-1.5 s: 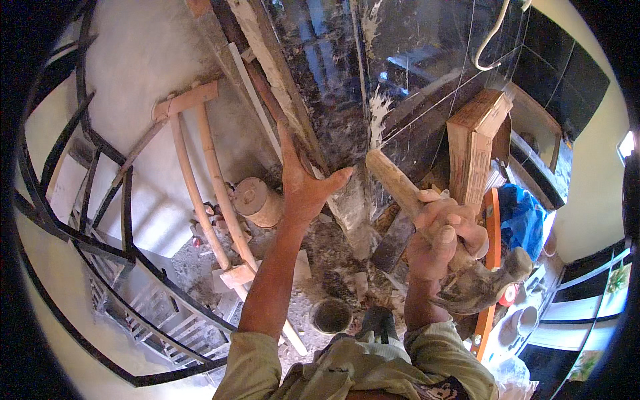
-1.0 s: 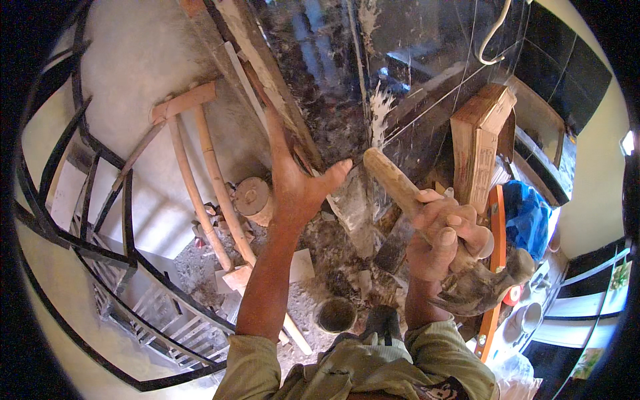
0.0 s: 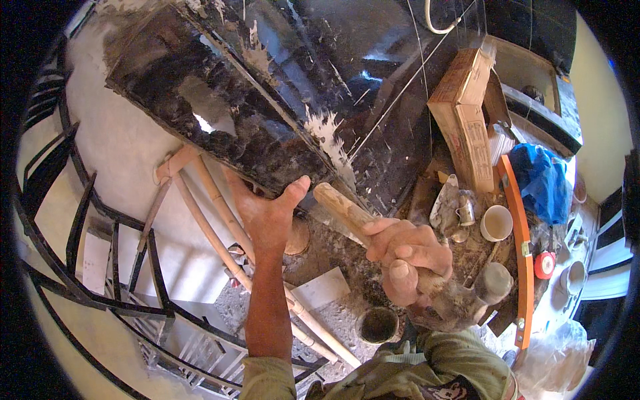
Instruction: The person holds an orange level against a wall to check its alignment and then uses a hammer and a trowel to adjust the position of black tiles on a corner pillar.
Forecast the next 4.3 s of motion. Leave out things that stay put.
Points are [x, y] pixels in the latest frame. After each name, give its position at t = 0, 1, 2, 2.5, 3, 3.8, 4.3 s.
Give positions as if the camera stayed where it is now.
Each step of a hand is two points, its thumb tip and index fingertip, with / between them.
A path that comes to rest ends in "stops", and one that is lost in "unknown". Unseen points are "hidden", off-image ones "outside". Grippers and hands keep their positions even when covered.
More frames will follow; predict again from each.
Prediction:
claw hammer with wooden handle: [412, 260] [452, 285] [406, 233] [379, 229] [369, 227] [367, 223] [361, 219]
left hand: [304, 179]/[248, 147] [301, 209]/[220, 198] [287, 213]/[224, 178] [294, 211]/[251, 167] [292, 209]/[261, 163] [291, 210]/[257, 165] [295, 209]/[253, 164]
right hand: [392, 262]/[406, 244] [432, 274]/[437, 270] [424, 221]/[402, 220] [403, 219]/[379, 218] [390, 218]/[370, 217] [389, 213]/[370, 212] [385, 210]/[366, 211]

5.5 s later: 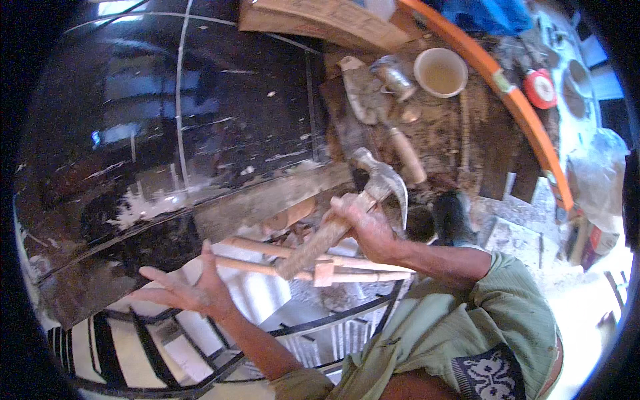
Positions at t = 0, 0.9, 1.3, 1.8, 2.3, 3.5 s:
claw hammer with wooden handle: [345, 217] [490, 163] [486, 145] [480, 130] [478, 141] [468, 153]
left hand: [204, 242]/[142, 263] [203, 235]/[145, 252] [208, 233]/[149, 252] [224, 226]/[161, 240] [229, 225]/[171, 240] [234, 219]/[177, 237]
right hand: [340, 200]/[336, 211] [476, 153]/[482, 145] [462, 136]/[461, 126] [468, 127]/[461, 107] [438, 130]/[431, 109] [44, 248]/[47, 283]

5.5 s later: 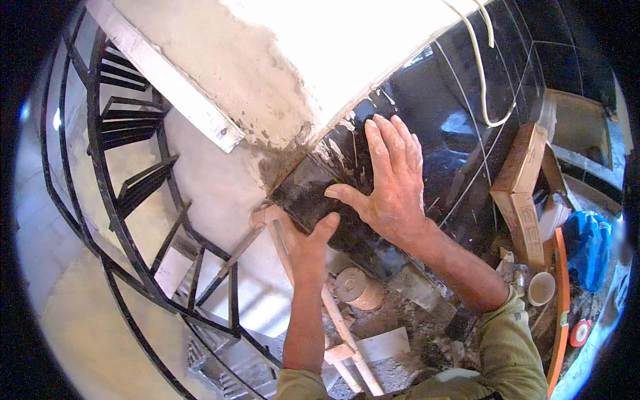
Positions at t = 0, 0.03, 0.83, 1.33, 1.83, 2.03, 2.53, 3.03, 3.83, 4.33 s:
claw hammer with wooden handle: [525, 338] [525, 338] [525, 338] [525, 338] [525, 338] [523, 350] [512, 351] [504, 272] [454, 204] [447, 205]
left hand: [332, 214]/[299, 192] [334, 213]/[302, 192] [328, 212]/[299, 196] [311, 199]/[305, 185] [327, 182]/[315, 176] [332, 191]/[315, 180] [341, 196]/[312, 175] [345, 196]/[311, 174] stops
right hand: [337, 192]/[374, 126] [338, 190]/[375, 124] [379, 194]/[412, 149] [486, 338]/[488, 318] [530, 347]/[540, 332] [521, 340]/[531, 323] [523, 337]/[532, 322] [502, 240]/[497, 220] [383, 204]/[395, 170] [380, 203]/[385, 169]

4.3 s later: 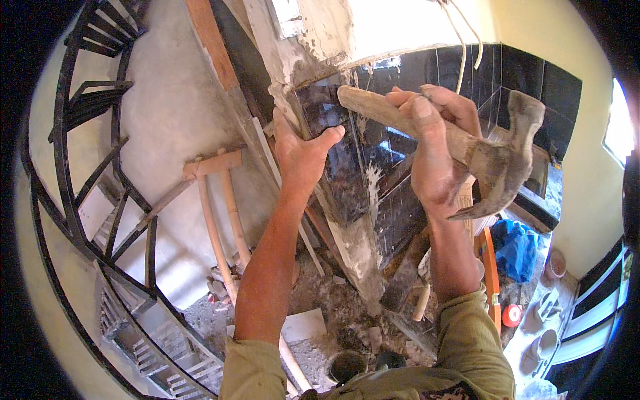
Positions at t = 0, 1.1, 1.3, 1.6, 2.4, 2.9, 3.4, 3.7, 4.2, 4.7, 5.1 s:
claw hammer with wooden handle: [445, 134] [443, 128] [443, 127] [468, 173] [469, 207] [468, 207] [481, 215] [478, 222] [469, 234] [489, 247] [482, 254]
left hand: [341, 127]/[308, 99] [341, 128]/[300, 101] [340, 128]/[301, 100] [342, 128]/[289, 105] [350, 153]/[346, 101] [340, 141]/[346, 90] [342, 138]/[354, 87] [343, 181]/[362, 143] [397, 145]/[414, 112] [430, 101]/[437, 74] [408, 111]/[423, 79]
right hand: [422, 104]/[424, 88] [416, 99]/[422, 81] [420, 100]/[426, 82] [460, 148]/[465, 132] [442, 211]/[445, 199] [443, 216]/[446, 207] [459, 236]/[460, 228] [452, 247]/[452, 241] [436, 246]/[434, 234] [446, 260]/[450, 243] [455, 264]/[454, 261]

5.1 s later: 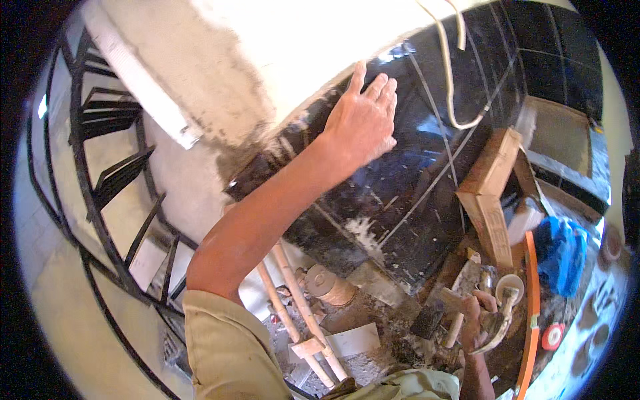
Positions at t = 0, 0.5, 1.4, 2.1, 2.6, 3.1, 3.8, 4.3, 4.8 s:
claw hammer with wooden handle: [482, 312] [471, 301] [353, 261] [315, 272] [324, 259] [329, 263] [340, 269] [332, 270] [334, 268]
left hand: [387, 138]/[391, 92] [283, 239]/[212, 215] [318, 210]/[270, 193] [328, 210]/[264, 198] [326, 209]/[264, 198] [325, 210]/[269, 195] [335, 218]/[273, 207] stops
right hand: [473, 301]/[473, 296] [462, 288]/[462, 285] [374, 293]/[361, 245] [326, 289]/[315, 250] [331, 275]/[331, 229] [336, 276]/[335, 234] [346, 282]/[345, 239] [340, 283]/[333, 248] [341, 282]/[340, 245]

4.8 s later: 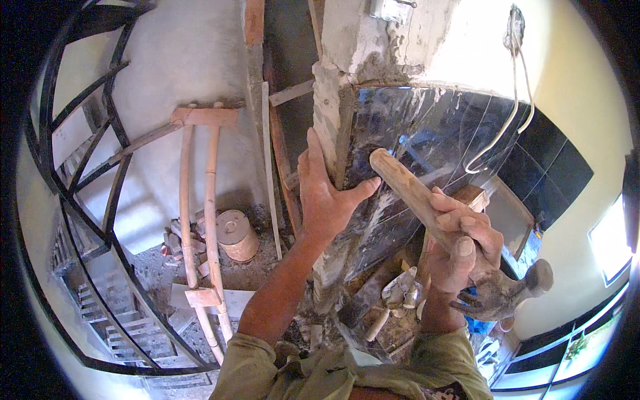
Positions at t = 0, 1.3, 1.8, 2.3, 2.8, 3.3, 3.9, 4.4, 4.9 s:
claw hammer with wooden handle: [456, 238] [479, 245] [463, 255] [455, 252] [459, 247] [466, 248] [469, 251] [470, 273] [419, 302]
left hand: [373, 183]/[309, 132] [368, 183]/[321, 129] [366, 194]/[312, 142] [369, 192]/[318, 139] [369, 193]/[321, 138] [364, 194]/[320, 143] [355, 194]/[316, 144] [350, 190]/[308, 141] [364, 148]/[351, 59]
right hand: [470, 252]/[476, 221] [478, 249]/[488, 220] [460, 260]/[468, 234] [455, 254]/[460, 230] [456, 250]/[462, 223] [460, 245]/[464, 219] [450, 234]/[465, 213] [458, 265]/[468, 248] [409, 295]/[412, 288]

